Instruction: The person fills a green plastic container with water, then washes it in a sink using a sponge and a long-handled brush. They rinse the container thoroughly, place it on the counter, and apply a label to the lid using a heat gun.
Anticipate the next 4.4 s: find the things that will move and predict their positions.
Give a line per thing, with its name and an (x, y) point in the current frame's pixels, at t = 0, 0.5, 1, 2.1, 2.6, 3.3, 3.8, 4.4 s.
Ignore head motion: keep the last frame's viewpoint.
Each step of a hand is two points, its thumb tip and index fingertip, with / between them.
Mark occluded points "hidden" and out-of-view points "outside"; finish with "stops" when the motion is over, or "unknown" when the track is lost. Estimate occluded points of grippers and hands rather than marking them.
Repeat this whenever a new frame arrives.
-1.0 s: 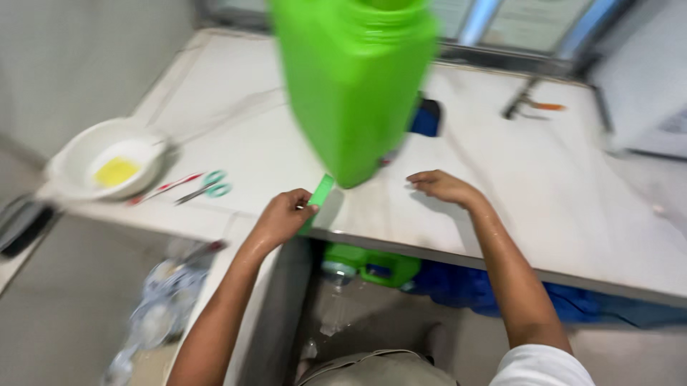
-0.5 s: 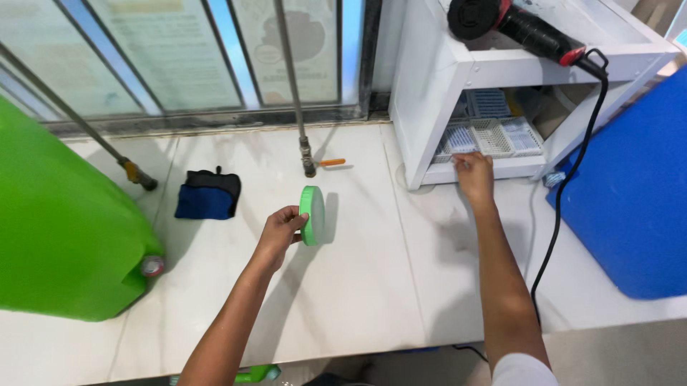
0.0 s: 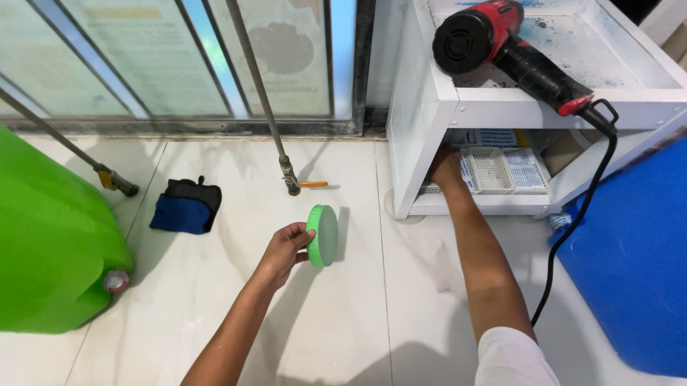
green round lid: (323, 236) (344, 235) (315, 225) (256, 223) (277, 223) (285, 231) (295, 223) (306, 204)
printed shrink-wrap label band: hidden (458, 178) (322, 211) (267, 208) (274, 219) (284, 230) (293, 221) (305, 203)
left hand: (313, 230)/(318, 234) (335, 223)/(344, 227) (300, 203)/(319, 214) (237, 214)/(247, 210) (249, 219)/(261, 217) (266, 237)/(279, 218) (281, 236)/(292, 217) (302, 206)/(310, 192)
right hand: (421, 148)/(425, 138) (476, 185)/(472, 177) (338, 226)/(332, 201) (321, 229)/(303, 205) (313, 229)/(302, 199) (310, 205)/(298, 193) (316, 209)/(307, 199) (410, 147)/(411, 129)

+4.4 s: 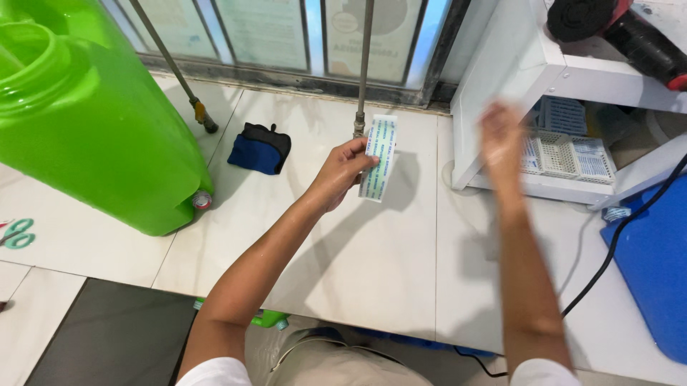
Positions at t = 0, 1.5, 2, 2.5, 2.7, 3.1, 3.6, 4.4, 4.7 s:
green round lid: (378, 159) (301, 133) (297, 129) (305, 127) (308, 129) (307, 136) (311, 149) (278, 136) (273, 132)
printed shrink-wrap label band: (378, 158) (301, 132) (297, 127) (305, 126) (305, 134) (303, 138) (304, 149) (277, 126) (275, 122)
red and black heat gun: (608, 18) (416, 220) (410, 223) (415, 229) (427, 228) (438, 218) (435, 193) (395, 213) (395, 228)
left hand: (375, 159)/(383, 149) (292, 126)/(293, 118) (287, 124)/(287, 115) (282, 120)/(286, 117) (272, 122)/(284, 117) (268, 127)/(280, 124) (281, 140)/(291, 131) (259, 130)/(276, 127) (251, 128)/(268, 119)
right hand: (482, 120)/(486, 103) (404, 250)/(404, 233) (400, 256)/(399, 239) (404, 258)/(403, 240) (418, 262)/(412, 244) (433, 251)/(422, 237) (434, 228)/(420, 217) (397, 249)/(394, 229) (391, 255)/(397, 247)

